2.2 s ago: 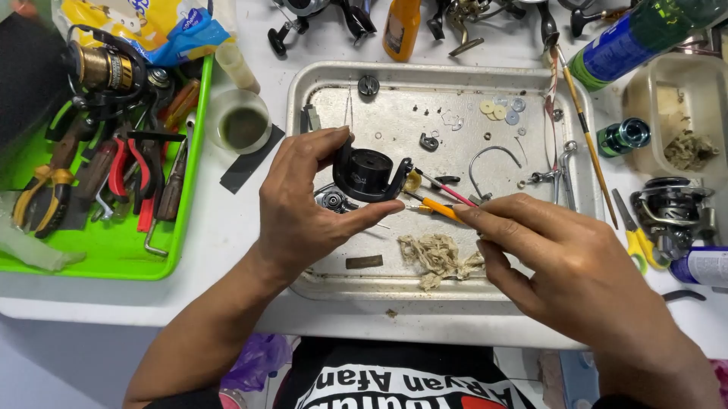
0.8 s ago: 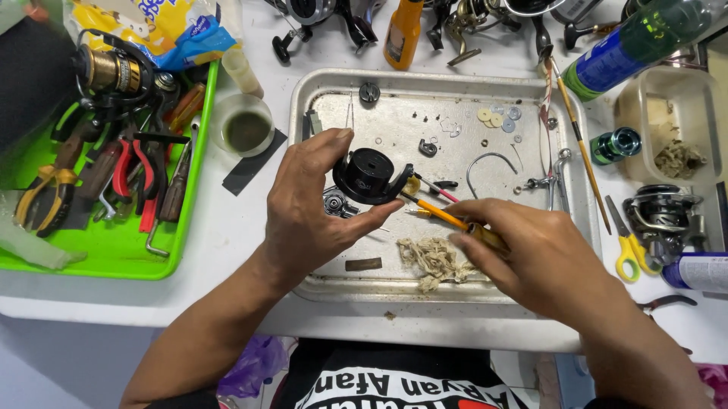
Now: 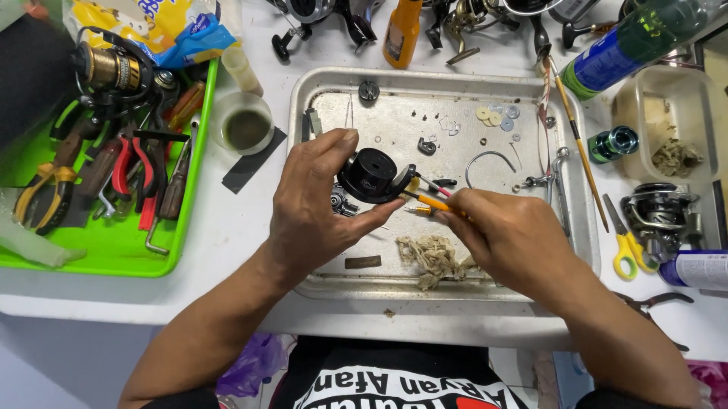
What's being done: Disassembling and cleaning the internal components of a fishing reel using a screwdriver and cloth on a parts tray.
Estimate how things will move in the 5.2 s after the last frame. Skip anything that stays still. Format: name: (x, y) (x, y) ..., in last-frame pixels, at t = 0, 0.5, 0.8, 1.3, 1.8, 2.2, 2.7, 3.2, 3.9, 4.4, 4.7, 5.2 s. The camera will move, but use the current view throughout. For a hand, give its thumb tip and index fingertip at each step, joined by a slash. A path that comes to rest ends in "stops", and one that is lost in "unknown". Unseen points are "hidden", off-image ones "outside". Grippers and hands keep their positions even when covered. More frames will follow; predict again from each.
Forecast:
black reel rotor: (372, 175) (376, 178) (378, 180) (382, 184) (391, 191) (372, 169) (368, 175) (358, 169) (356, 168) (355, 171) (346, 164) (353, 170)
yellow screwdriver: (448, 209) (450, 212) (451, 216) (450, 220) (438, 213) (457, 206) (445, 220) (435, 209) (456, 202) (436, 213) (432, 204) (446, 220)
left hand: (403, 197)/(354, 140) (404, 200)/(358, 144) (406, 202)/(361, 145) (409, 206)/(367, 147) (417, 216)/(378, 158) (386, 198)/(362, 122) (380, 204)/(365, 139) (384, 198)/(352, 121) (384, 191)/(345, 117) (382, 198)/(344, 114) (376, 190)/(331, 106) (379, 198)/(342, 110)
right hand: (440, 220)/(454, 216) (437, 219)/(445, 211) (425, 230)/(439, 200) (424, 228)/(428, 201) (437, 221)/(447, 236) (454, 220)/(431, 201) (450, 236)/(430, 192) (462, 222)/(433, 195) (480, 187)/(435, 183) (441, 233)/(419, 195) (438, 217)/(435, 197) (441, 245)/(434, 217)

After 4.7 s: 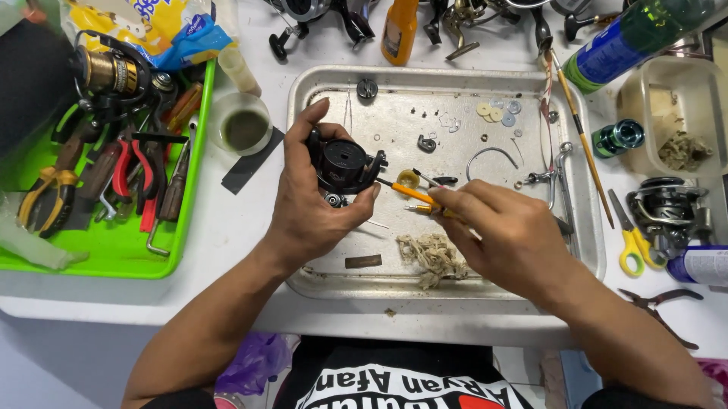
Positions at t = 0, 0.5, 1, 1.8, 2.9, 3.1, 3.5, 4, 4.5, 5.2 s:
black reel rotor: (344, 164) (351, 169) (354, 169) (357, 153) (356, 147) (356, 148) (361, 154) (376, 164) stops
yellow screwdriver: (432, 202) (447, 219) (437, 212) (415, 231) (433, 244) stops
pink-handled small brush: (433, 182) (433, 182) (433, 182) (433, 182) (448, 200) (442, 194) (453, 184) (441, 192) (435, 191) (441, 193)
left hand: (374, 189)/(328, 105) (379, 197)/(339, 109) (378, 196)/(339, 109) (344, 169)/(359, 105) (349, 151)/(353, 119) (348, 152)/(354, 121) (354, 155)/(359, 125) (374, 168)/(373, 135) stops
right hand: (438, 216)/(435, 195) (442, 244)/(435, 216) (438, 230)/(427, 207) (428, 244)/(424, 225) (458, 203)/(463, 190) (457, 196)/(462, 184) (455, 182)/(459, 174) (450, 189)/(448, 181) (459, 188)/(453, 186) (458, 195)/(463, 192)

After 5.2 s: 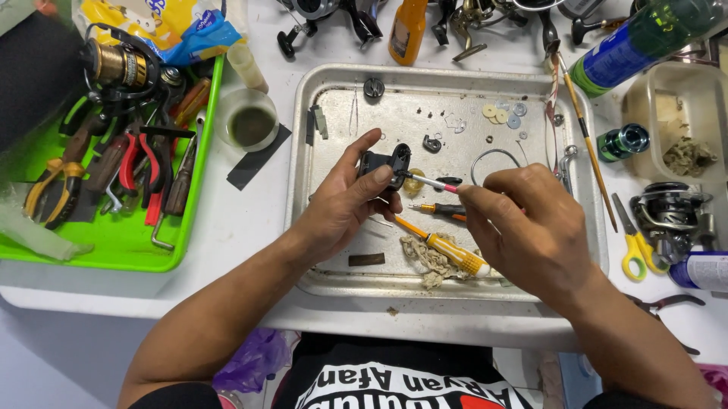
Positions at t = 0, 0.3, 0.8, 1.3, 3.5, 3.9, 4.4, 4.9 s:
black reel rotor: (386, 166) (377, 159) (311, 118) (317, 123) (355, 152) (373, 174) (400, 217) (391, 178)
pink-handled small brush: (453, 189) (478, 178) (466, 159) (440, 181) (459, 195) stops
left hand: (384, 170)/(379, 132) (374, 162)/(372, 125) (312, 132)/(310, 82) (324, 141)/(308, 81) (371, 183)/(338, 94) (370, 196)/(384, 125) (398, 236)/(418, 176) (403, 203)/(405, 170)
right hand: (464, 194)/(469, 191) (490, 183)/(496, 178) (465, 167)/(465, 158) (446, 189)/(451, 182) outside (494, 160)/(466, 185) (417, 230)/(411, 196) (407, 201)/(409, 157)

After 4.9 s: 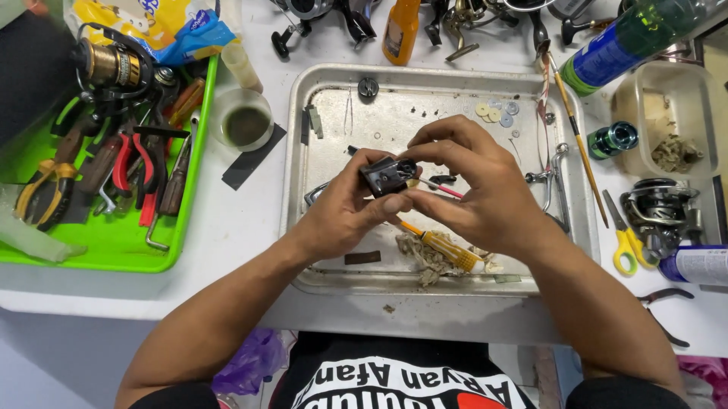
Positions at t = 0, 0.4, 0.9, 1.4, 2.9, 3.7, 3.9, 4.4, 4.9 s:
black reel rotor: (388, 176) (362, 158) (365, 158) (362, 183) (368, 203) (366, 215) (366, 220) (352, 163) (412, 124)
small black bail arm: (444, 178) (444, 178) (442, 179) (437, 163) (413, 194) (423, 208) (423, 215) (471, 139) (515, 122)
left hand: (400, 200)/(401, 168) (359, 158)/(380, 149) (366, 158)/(377, 137) (404, 202)/(385, 166) (408, 202)/(389, 180) (407, 213)/(387, 190) (409, 219)/(389, 196) (388, 179)/(355, 142) (432, 149)/(417, 109)
right hand: (404, 198)/(405, 155) (446, 135)/(446, 124) (453, 186)/(450, 172) (444, 177)/(444, 164) (420, 197)/(415, 185) (423, 218)/(425, 204) (423, 226)/(423, 212) (480, 148)/(486, 137) (514, 131)/(518, 128)

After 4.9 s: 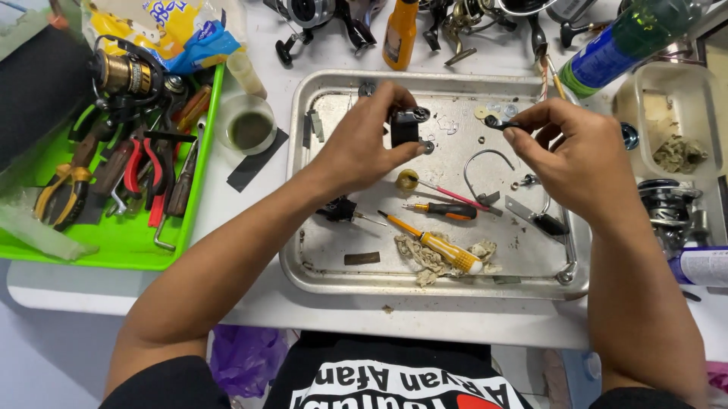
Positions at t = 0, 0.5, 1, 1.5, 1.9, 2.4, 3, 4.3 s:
black reel rotor: (406, 127) (458, 156) (456, 161) (448, 160) stops
small black bail arm: (498, 123) (527, 124) (508, 139) (447, 197) (401, 182) (385, 178) (408, 208) (413, 226)
black and orange screwdriver: (444, 209) (444, 209) (444, 209) (444, 209) (444, 209) (441, 209) (472, 209) (467, 224)
left hand: (426, 152)/(411, 113) (458, 171)/(467, 134) (463, 184)/(469, 139) (438, 202)/(445, 184) (397, 192)/(401, 173) (383, 180)/(394, 160) (401, 206)/(419, 188) (412, 222)/(421, 210)
right hand: (506, 132)/(511, 130) (535, 134)/(542, 131) (518, 149)/(516, 146) (453, 209)/(459, 197) (474, 190)/(475, 209) (444, 214)/(446, 201) (460, 214)/(460, 197) (459, 219)/(455, 208)

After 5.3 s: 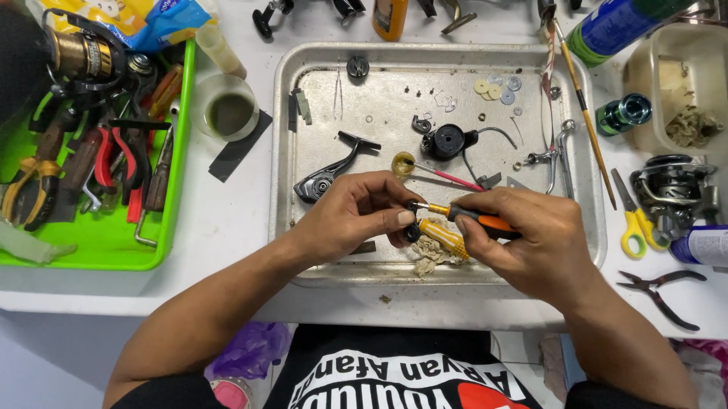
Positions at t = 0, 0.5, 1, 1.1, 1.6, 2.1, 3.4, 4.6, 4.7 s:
right hand: (459, 213)/(456, 203) (457, 209)/(456, 199) (452, 218)/(458, 204) (453, 225)/(457, 209) (455, 221)/(461, 207) (460, 229)/(458, 215) (454, 227)/(452, 221) (455, 219)/(450, 227) (455, 216)/(445, 230)

